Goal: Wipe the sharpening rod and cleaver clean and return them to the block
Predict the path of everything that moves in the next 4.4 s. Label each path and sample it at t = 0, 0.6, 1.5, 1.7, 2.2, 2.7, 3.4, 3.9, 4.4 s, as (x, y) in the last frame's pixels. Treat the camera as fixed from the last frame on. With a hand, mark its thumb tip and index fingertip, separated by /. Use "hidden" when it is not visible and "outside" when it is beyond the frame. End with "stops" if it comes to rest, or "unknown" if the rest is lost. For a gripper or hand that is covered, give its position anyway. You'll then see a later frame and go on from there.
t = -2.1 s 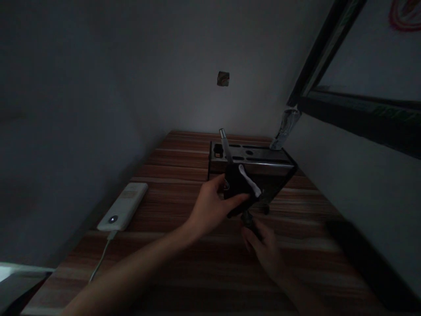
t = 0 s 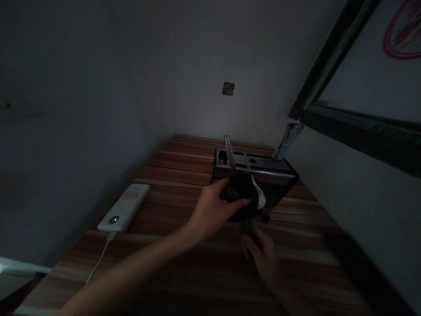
black and white cloth: (246, 195) (204, 153) (216, 163) (231, 175) (248, 200) (253, 210) (244, 195) (221, 166) (192, 145)
sharpening rod with black handle: (239, 195) (228, 204) (233, 207) (237, 207) (241, 194) (243, 190) (239, 196) (232, 204) (222, 202)
left hand: (248, 200)/(244, 188) (213, 157)/(207, 155) (226, 169)/(218, 164) (237, 181)/(231, 176) (251, 205)/(247, 193) (255, 219)/(251, 199) (248, 199)/(242, 186) (227, 171)/(222, 161) (199, 150)/(196, 145)
right hand: (242, 232)/(238, 236) (237, 238)/(233, 237) (238, 236)/(235, 236) (240, 235)/(236, 235) (243, 231)/(240, 234) (245, 231)/(248, 243) (243, 230)/(237, 232) (238, 233)/(233, 236) (234, 237)/(230, 239)

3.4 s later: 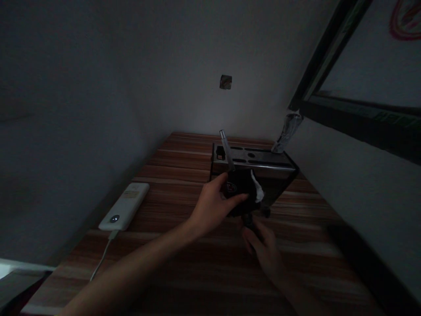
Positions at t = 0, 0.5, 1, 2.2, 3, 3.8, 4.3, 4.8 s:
black and white cloth: (243, 190) (218, 161) (187, 141) (206, 152) (252, 202) (255, 206) (243, 191) (220, 165)
sharpening rod with black handle: (238, 191) (232, 199) (222, 198) (229, 200) (240, 182) (241, 185) (235, 190) (234, 201)
left hand: (247, 195)/(241, 181) (224, 167)/(219, 157) (194, 145)/(192, 141) (215, 158)/(210, 154) (255, 209)/(250, 192) (256, 213)/(252, 196) (248, 195)/(242, 181) (227, 171)/(220, 161)
right hand: (243, 226)/(238, 228) (239, 228)/(234, 231) (234, 233)/(231, 234) (238, 231)/(234, 233) (247, 229)/(247, 238) (247, 227)/(247, 233) (245, 227)/(241, 227) (240, 230)/(237, 228)

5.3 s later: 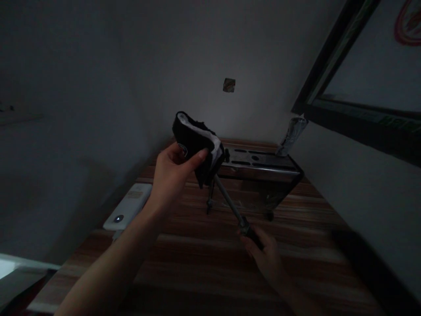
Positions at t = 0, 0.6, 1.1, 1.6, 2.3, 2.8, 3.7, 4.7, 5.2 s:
black and white cloth: (199, 146) (199, 146) (220, 161) (238, 181) (259, 210) (259, 211) (226, 167) (203, 148) (205, 151)
sharpening rod with black handle: (229, 200) (229, 200) (237, 204) (242, 203) (247, 187) (246, 188) (235, 200) (225, 200) (228, 202)
left hand: (207, 151)/(201, 148) (208, 153)/(205, 148) (228, 167)/(220, 162) (246, 186)/(239, 180) (264, 217)/(258, 201) (262, 218)/(256, 199) (232, 172)/(226, 164) (208, 153)/(205, 150) (213, 157)/(209, 155)
right hand: (241, 236)/(238, 233) (241, 235)/(239, 233) (244, 234)/(240, 233) (246, 232)/(242, 233) (250, 232)/(253, 244) (250, 231)/(256, 247) (243, 232)/(237, 232) (236, 237)/(232, 238) (238, 237)/(235, 236)

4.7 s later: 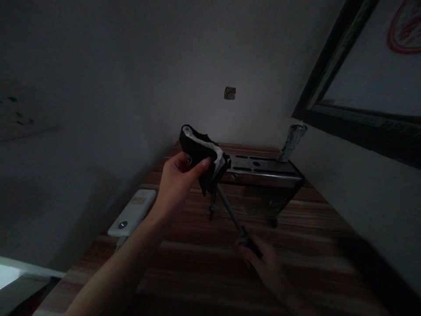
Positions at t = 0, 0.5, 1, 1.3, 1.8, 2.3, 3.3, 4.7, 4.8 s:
black and white cloth: (205, 155) (207, 158) (240, 189) (248, 196) (265, 220) (263, 217) (232, 177) (201, 154) (201, 154)
sharpening rod with black handle: (228, 206) (230, 208) (243, 213) (245, 207) (254, 194) (251, 192) (240, 209) (230, 205) (230, 205)
left hand: (210, 160)/(207, 157) (215, 165)/(211, 162) (248, 192)/(241, 188) (254, 201)/(248, 193) (267, 228)/(263, 212) (265, 224)/(259, 207) (238, 183)/(231, 172) (209, 159)/(207, 157) (209, 159)/(207, 156)
right hand: (239, 244)/(235, 245) (241, 244)/(238, 242) (246, 242)/(241, 245) (247, 240)/(244, 244) (252, 239)/(257, 257) (252, 237)/(257, 256) (245, 241)/(243, 243) (242, 243)/(240, 241) (242, 243)/(239, 241)

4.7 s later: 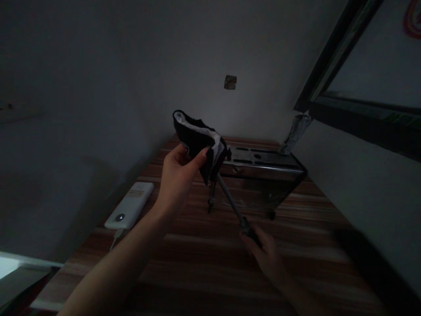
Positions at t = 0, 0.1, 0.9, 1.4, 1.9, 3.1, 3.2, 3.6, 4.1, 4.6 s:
black and white cloth: (201, 144) (201, 144) (239, 176) (258, 201) (263, 210) (245, 182) (240, 177) (216, 155) (196, 141) (206, 146)
sharpening rod with black handle: (230, 198) (230, 198) (243, 204) (249, 186) (250, 185) (242, 197) (241, 198) (232, 200) (225, 199) (229, 201)
left hand: (210, 150)/(207, 148) (210, 149)/(207, 147) (245, 182)/(239, 176) (263, 207)/(258, 193) (263, 217)/(260, 199) (248, 188)/(240, 175) (244, 183)/(237, 169) (222, 158)/(215, 150) (202, 145)/(198, 142) (213, 152)/(207, 149)
right hand: (241, 235)/(239, 233) (242, 235)/(238, 233) (245, 234)/(242, 235) (250, 230)/(248, 236) (252, 230)/(255, 244) (246, 231)/(241, 235) (244, 231)/(240, 235) (240, 233)/(236, 236) (237, 237)/(234, 238) (240, 236)/(235, 239)

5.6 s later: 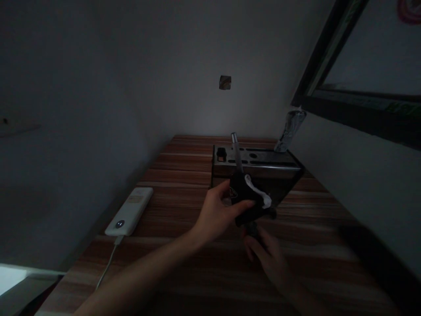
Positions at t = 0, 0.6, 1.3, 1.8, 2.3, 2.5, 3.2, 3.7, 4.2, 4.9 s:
black and white cloth: (249, 197) (261, 212) (254, 203) (234, 180) (199, 152) (191, 147) (196, 150) (234, 179) (252, 199) (261, 211)
sharpening rod with black handle: (243, 191) (251, 186) (243, 182) (238, 199) (228, 203) (225, 202) (228, 203) (240, 206) (244, 191) (249, 184)
left hand: (253, 201)/(248, 189) (263, 219)/(257, 203) (257, 210)/(251, 192) (240, 185)/(231, 172) (205, 158)/(199, 150) (198, 151)/(193, 147) (204, 157)/(200, 151) (241, 186)/(234, 177) (256, 203)/(250, 190) (263, 218)/(258, 201)
right hand: (246, 233)/(241, 238) (251, 232)/(252, 249) (248, 230)/(244, 237) (243, 233)/(239, 238) (239, 239)/(236, 242) (238, 239)/(236, 242) (240, 240)/(236, 242) (244, 237)/(239, 241) (248, 234)/(242, 237) (253, 231)/(256, 249)

